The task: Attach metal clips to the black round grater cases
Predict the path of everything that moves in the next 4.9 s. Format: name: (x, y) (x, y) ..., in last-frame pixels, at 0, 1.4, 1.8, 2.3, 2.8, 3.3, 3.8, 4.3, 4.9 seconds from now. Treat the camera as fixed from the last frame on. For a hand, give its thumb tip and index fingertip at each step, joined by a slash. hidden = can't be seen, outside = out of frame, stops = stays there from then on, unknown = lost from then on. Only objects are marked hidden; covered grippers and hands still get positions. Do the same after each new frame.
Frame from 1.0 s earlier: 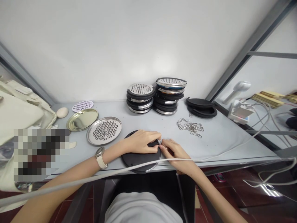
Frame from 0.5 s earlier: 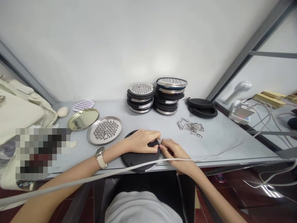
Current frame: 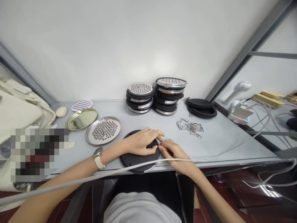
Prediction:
right hand: (159, 146)/(164, 154) (160, 146)/(164, 154) (160, 146)/(164, 154) (160, 146)/(164, 154) (160, 146)/(166, 154) (162, 147)/(168, 154) stops

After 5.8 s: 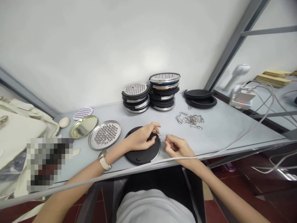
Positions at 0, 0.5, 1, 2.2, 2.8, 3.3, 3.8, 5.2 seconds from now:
right hand: (166, 144)/(174, 149) (163, 139)/(168, 146) (161, 140)/(168, 146) stops

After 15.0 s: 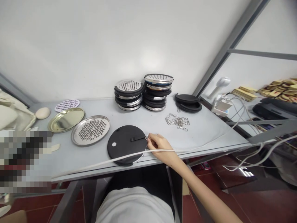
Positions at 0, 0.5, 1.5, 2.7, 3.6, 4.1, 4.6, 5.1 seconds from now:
right hand: (149, 140)/(153, 146) (149, 139)/(152, 146) (147, 137)/(152, 144) (146, 137)/(151, 143) (147, 137)/(152, 144) (148, 139)/(151, 145) (148, 138)/(149, 144) (148, 138)/(148, 143)

